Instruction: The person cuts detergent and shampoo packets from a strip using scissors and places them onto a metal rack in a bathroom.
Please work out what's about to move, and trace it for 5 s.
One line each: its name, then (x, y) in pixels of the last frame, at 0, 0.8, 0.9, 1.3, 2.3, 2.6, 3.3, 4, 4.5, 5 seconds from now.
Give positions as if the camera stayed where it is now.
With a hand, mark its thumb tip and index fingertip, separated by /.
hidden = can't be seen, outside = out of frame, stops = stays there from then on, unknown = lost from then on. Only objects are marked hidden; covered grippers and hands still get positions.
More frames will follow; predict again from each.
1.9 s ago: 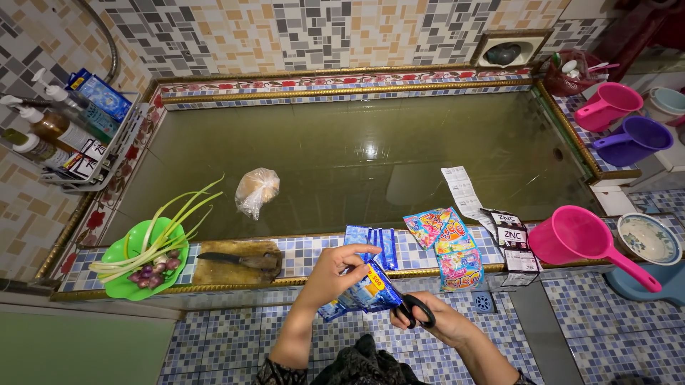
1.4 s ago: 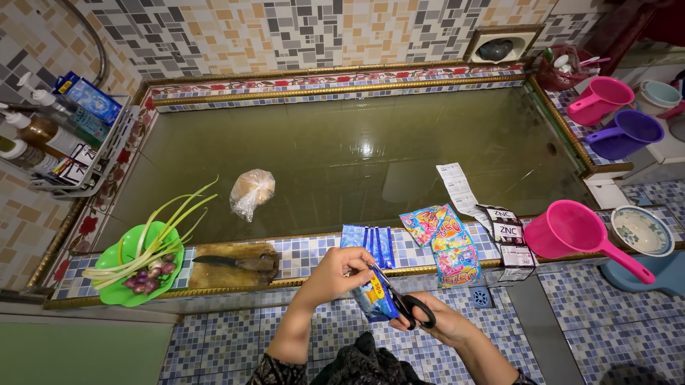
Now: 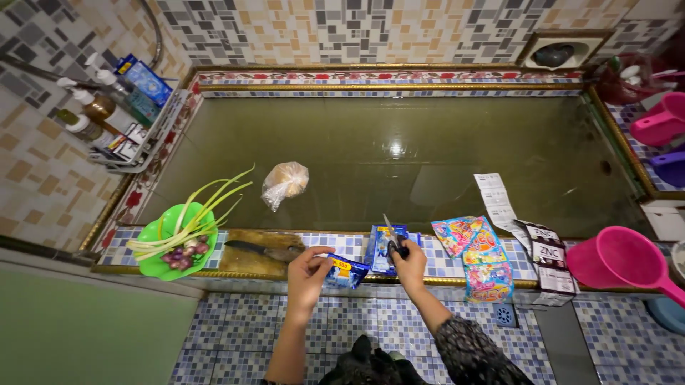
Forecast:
black-handled scissors: (395, 242) (383, 249) (391, 255) (417, 254) (419, 310) (421, 309) (421, 313) (429, 311) (429, 309) (424, 312)
strip of blue Klin detergent sachets: (345, 272) (342, 278) (355, 263) (380, 258) (370, 273) (370, 278) (374, 280) (392, 290) (396, 295) (396, 302)
left hand: (331, 260)/(334, 252) (327, 261)/(329, 255) (338, 247)/(339, 241) (354, 228)/(363, 226) (382, 265)/(379, 247) (388, 271)/(385, 255) (391, 273)/(389, 250) (410, 290)/(405, 260) (414, 297)/(409, 265) (403, 282)/(413, 274)
right hand: (394, 252)/(400, 247) (378, 257)/(379, 255) (385, 267)/(381, 262) (403, 269)/(403, 263) (425, 324)/(425, 331) (426, 322)/(428, 332) (418, 327)/(430, 337) (423, 318)/(434, 334) (422, 318)/(432, 334) (431, 321)/(432, 340)

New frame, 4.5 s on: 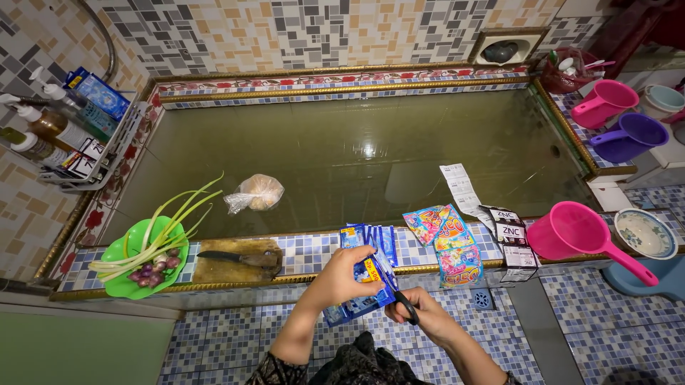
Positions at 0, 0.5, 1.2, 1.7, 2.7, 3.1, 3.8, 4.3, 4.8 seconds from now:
black-handled scissors: (400, 298) (394, 301) (408, 285) (402, 258) (368, 251) (413, 241) (413, 278) (414, 304) (411, 306)
strip of blue Klin detergent sachets: (366, 287) (367, 294) (360, 279) (334, 294) (326, 259) (377, 256) (356, 234) (372, 246) (376, 256)
left hand: (382, 287)/(376, 257) (372, 274)/(381, 266) (361, 259)/(366, 254) (335, 273)/(336, 274) (313, 242)/(313, 235) (350, 235)/(351, 230) (352, 240)/(352, 237) (371, 268)/(369, 242) (376, 276)/(373, 253)
right hand: (394, 307)/(405, 321) (402, 308)/(405, 327) (416, 289)/(397, 302) (396, 263)/(395, 265) (358, 263)/(354, 260) (393, 248)/(390, 246) (410, 283)/(413, 289) (428, 325)/(424, 323) (422, 321)/(420, 327)

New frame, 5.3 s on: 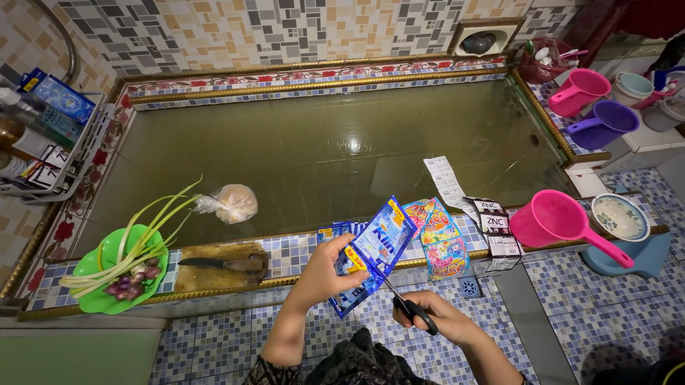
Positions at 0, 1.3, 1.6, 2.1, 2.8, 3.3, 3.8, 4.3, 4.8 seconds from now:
black-handled scissors: (405, 306) (412, 310) (411, 308) (410, 307) (417, 314) (414, 313) (394, 291) (315, 264) (305, 263)
strip of blue Klin detergent sachets: (369, 257) (374, 287) (373, 287) (372, 288) (379, 296) (374, 300) (310, 244) (234, 297) (245, 303)
left hand: (369, 276)/(368, 254) (387, 291)/(381, 250) (387, 293)/(383, 250) (389, 297)/(384, 255) (383, 279)/(394, 247) (387, 279)/(383, 276) (304, 245)/(304, 238) (215, 287)/(215, 280) (231, 290)/(233, 284)
right hand: (418, 321)/(413, 325) (421, 323)/(417, 330) (421, 321)/(418, 329) (418, 319)/(415, 328) (429, 321)/(419, 335) (428, 319)/(419, 337) (385, 303)/(385, 305) (315, 273)/(324, 270) (299, 269)/(310, 261)

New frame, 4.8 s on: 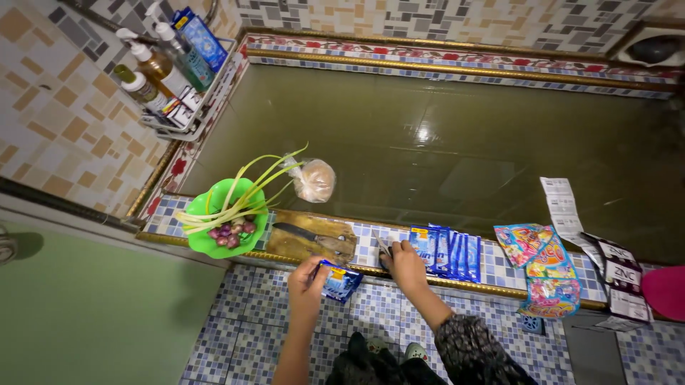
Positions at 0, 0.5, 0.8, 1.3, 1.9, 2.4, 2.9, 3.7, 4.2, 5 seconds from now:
strip of blue Klin detergent sachets: (339, 282) (440, 264) (429, 253) (422, 250) hidden hidden hidden hidden hidden hidden
stack of blue Klin detergent sachets: (447, 253) (447, 253) (447, 253) (444, 250) (439, 250) (479, 252) (489, 260) (363, 285) (280, 295) (232, 174)
left hand: (329, 266)/(330, 260) (432, 283)/(438, 275) (403, 258)/(406, 238) (421, 255)/(415, 251) (422, 256)/(418, 249) (463, 241)/(437, 218) (471, 242)/(455, 229) (313, 246)/(332, 234) (249, 248)/(270, 244) (243, 163)/(217, 150)
right hand: (381, 258)/(393, 252) (442, 259)/(444, 246) (433, 251)/(453, 232) (464, 253)/(484, 248) (428, 254)/(441, 247) (476, 259)/(471, 247) (477, 250)/(473, 235) (368, 262)/(366, 238) (289, 265)/(291, 255) (258, 177)/(257, 146)

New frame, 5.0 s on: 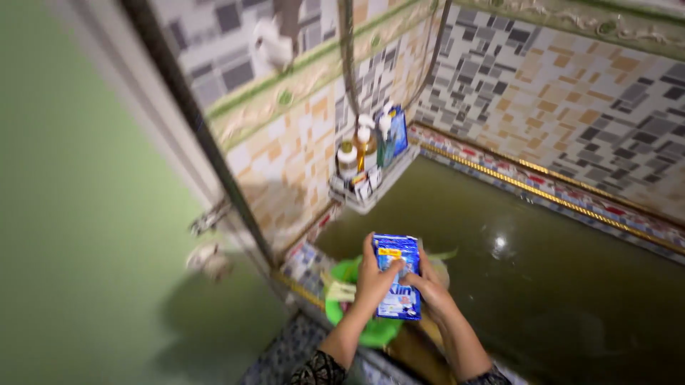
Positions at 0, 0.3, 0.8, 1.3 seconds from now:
stack of blue Klin detergent sachets: (397, 276) (423, 210) (435, 151) (426, 145)
left hand: (400, 263)/(375, 235) (429, 202)/(401, 167) (445, 160)/(417, 132) (438, 153)/(405, 137)
right hand: (404, 280)/(409, 245) (422, 228)/(434, 207) (435, 171)/(436, 154) (428, 162)/(426, 146)

